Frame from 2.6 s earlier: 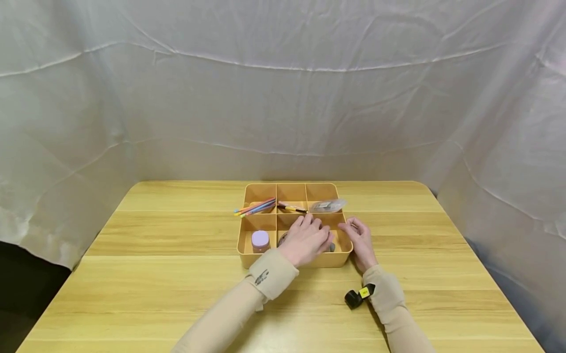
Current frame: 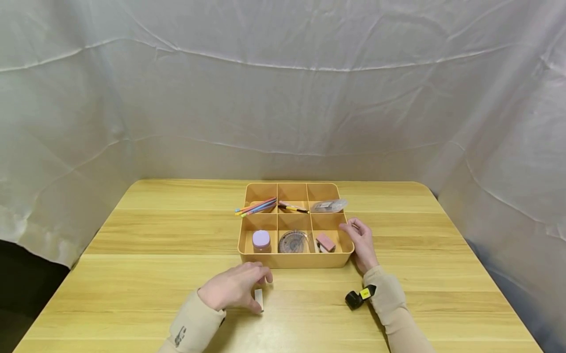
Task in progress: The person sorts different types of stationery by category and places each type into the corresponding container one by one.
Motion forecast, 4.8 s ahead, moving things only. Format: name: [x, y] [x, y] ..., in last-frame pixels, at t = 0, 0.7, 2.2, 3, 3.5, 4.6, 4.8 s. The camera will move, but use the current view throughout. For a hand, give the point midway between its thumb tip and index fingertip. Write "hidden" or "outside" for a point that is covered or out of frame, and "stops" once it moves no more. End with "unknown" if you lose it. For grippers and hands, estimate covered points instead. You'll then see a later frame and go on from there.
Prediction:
white rectangular eraser: [259, 299] [259, 299] [263, 296] [279, 285] [295, 267] [328, 239] [331, 237]
left hand: [267, 299] [264, 301] [268, 298] [284, 285] [299, 269] [329, 237] [331, 238]

